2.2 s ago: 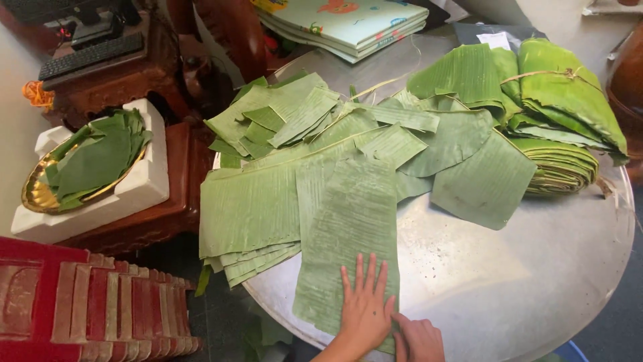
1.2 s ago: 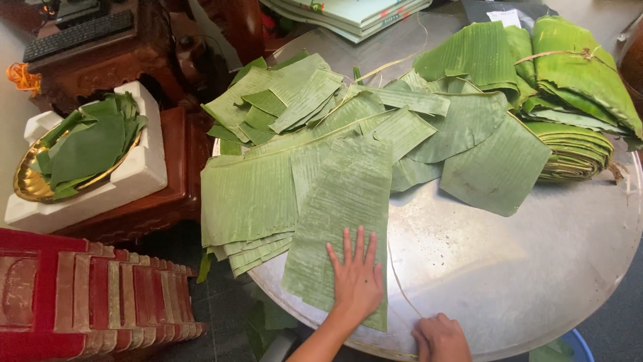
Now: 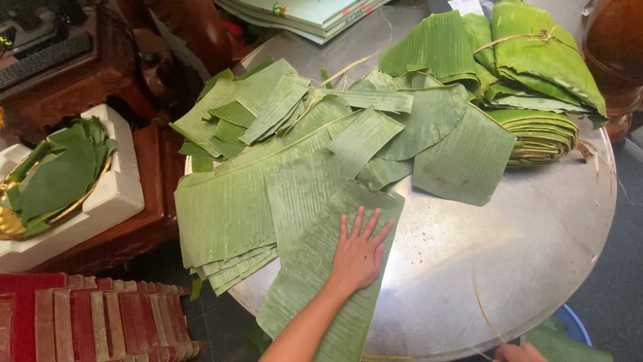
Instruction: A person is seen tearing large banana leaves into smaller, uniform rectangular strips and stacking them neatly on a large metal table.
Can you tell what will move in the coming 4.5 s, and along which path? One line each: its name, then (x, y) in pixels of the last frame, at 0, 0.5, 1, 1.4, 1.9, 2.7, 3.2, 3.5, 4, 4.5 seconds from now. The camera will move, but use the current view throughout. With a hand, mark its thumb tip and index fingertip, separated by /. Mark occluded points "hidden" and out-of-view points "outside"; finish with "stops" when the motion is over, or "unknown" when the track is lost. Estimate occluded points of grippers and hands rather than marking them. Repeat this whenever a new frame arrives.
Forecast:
wide banana leaf piece: (332, 277) (321, 277) (325, 275) (331, 276) (358, 291) (363, 293) (362, 295) (366, 291) (410, 281) (393, 301)
left hand: (384, 243)/(391, 219) (386, 246)/(398, 224) (392, 257)/(397, 234) (367, 320)/(367, 315) (367, 258)/(365, 242) (373, 240)/(370, 239) (374, 239)/(372, 239) (368, 233)/(367, 237) (374, 240)/(372, 226) (387, 254)/(387, 251)

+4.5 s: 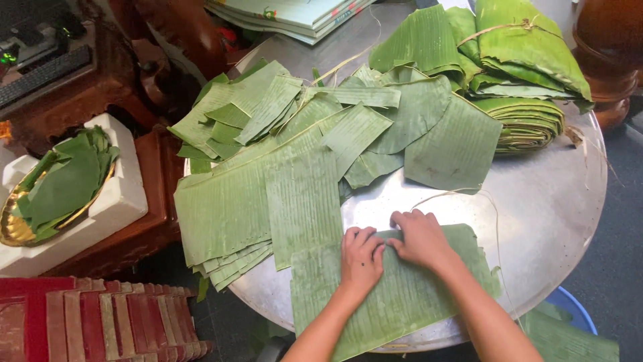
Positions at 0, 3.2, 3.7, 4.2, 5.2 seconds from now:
wide banana leaf piece: (390, 292) (613, 331) hidden hidden hidden
narrow banana leaf strip: (354, 136) (354, 136) (342, 144) (394, 215) (431, 274)
long banana leaf: (223, 214) (223, 214) (223, 214) (223, 214) (257, 191)
long folded banana leaf: (452, 146) (452, 146) (452, 146) (452, 146) (450, 61)
left hand: (382, 246)/(382, 243) (379, 280)/(379, 261) (308, 177)/(287, 161) (386, 259)/(379, 254) (340, 181)/(334, 163)
right hand: (395, 243)/(394, 227) (598, 307)/(614, 333) unknown

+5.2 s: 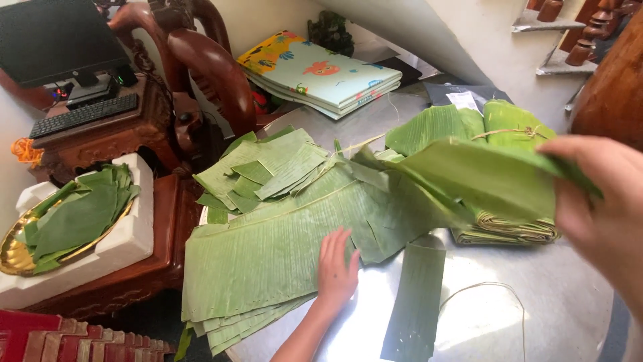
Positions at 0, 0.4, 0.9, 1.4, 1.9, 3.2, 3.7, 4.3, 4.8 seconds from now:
long banana leaf: (276, 251) (287, 282) (287, 282) (318, 291) (329, 297) (287, 352) outside outside (320, 358)
long folded banana leaf: (482, 181) (518, 261) (548, 329) (540, 290) (447, 301) stops
left hand: (356, 251)/(350, 232) (432, 243)/(428, 237) (447, 267)/(451, 262) (317, 258)/(307, 242) (296, 259)/(286, 269) (340, 326)/(342, 326) (392, 357)/(394, 354) (312, 314)/(316, 324) (285, 304)/(288, 312)

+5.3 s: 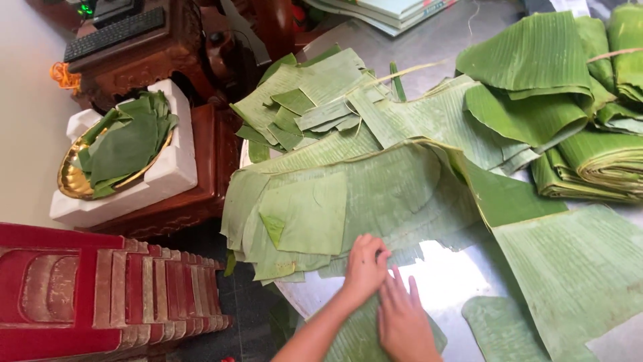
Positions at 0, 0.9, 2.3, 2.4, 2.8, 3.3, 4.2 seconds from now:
long banana leaf: (362, 337) (368, 313) (236, 340) (225, 347) outside (253, 250) (444, 248)
small curled banana leaf piece: hidden hidden (375, 313) (372, 299) (314, 127) (302, 126) (302, 126)
left hand: (382, 254)/(383, 257) (345, 229)/(350, 230) (127, 342)/(127, 342) (100, 360)/(101, 360) (21, 356)/(40, 353) (246, 345)/(170, 334) (332, 280)/(296, 226)
right hand: (385, 304)/(384, 273) (409, 287)/(396, 253) (343, 297)/(341, 293) (342, 270)/(338, 278) (330, 195)/(336, 163) (330, 223)/(326, 223) outside

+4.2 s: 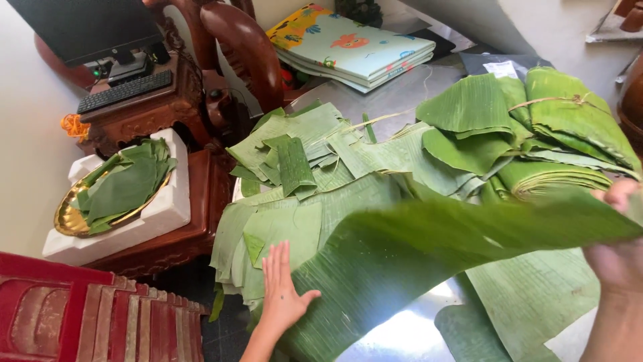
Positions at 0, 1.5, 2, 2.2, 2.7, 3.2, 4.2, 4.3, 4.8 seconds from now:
long banana leaf: (412, 251) (388, 302) (362, 302) (368, 302) (362, 299) (376, 302) (335, 295) (335, 297) (346, 286)
pale banana leaf piece: hidden hidden hidden hidden hidden hidden (530, 341) (518, 333) (508, 328)
left hand: (320, 296)/(286, 245) (447, 347)/(444, 317) (413, 336)/(412, 299) (462, 360)/(462, 325) (455, 361)/(461, 324) (471, 355)/(471, 323) (461, 358)/(465, 333) (463, 340)/(459, 326) (504, 250)/(498, 249)
right hand: (622, 203)/(616, 212) (598, 272)/(556, 275) outside (520, 359)/(519, 352) outside outside/(514, 360) outside/(552, 361) outside (486, 287)/(507, 262)

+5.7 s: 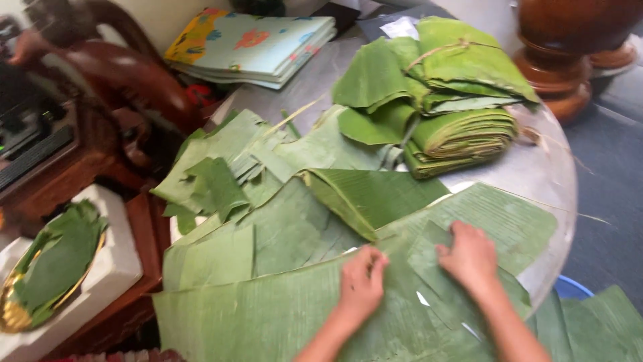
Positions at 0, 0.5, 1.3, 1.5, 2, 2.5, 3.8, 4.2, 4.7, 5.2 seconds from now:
long banana leaf: (281, 317) (291, 324) (309, 339) (321, 340) (319, 332) (332, 337) (333, 338) (332, 329) stops
pale banana leaf piece: (462, 277) (346, 134) (303, 158) stops
pale leaf rib strip: (391, 240) (391, 278) (383, 261) (376, 255) (340, 267) (410, 289) (378, 254) (337, 257) (294, 252) (241, 252)
left hand: (380, 257)/(380, 261) (383, 297)/(387, 298) (362, 234)/(371, 222) (356, 220)/(366, 217) (345, 223)/(353, 219) (408, 255)/(404, 247) (334, 224)/(339, 227) (310, 259)/(311, 247) (255, 254)/(259, 250) (202, 258)/(208, 249)
right hand: (439, 247)/(455, 229) (355, 105)/(381, 76) (393, 306)/(392, 262) (385, 293)/(391, 256) (387, 299)/(388, 263) (388, 305)/(393, 264) (379, 309)/(366, 273) (359, 298)/(352, 265) (361, 298)/(352, 265) (336, 318)/(326, 281)

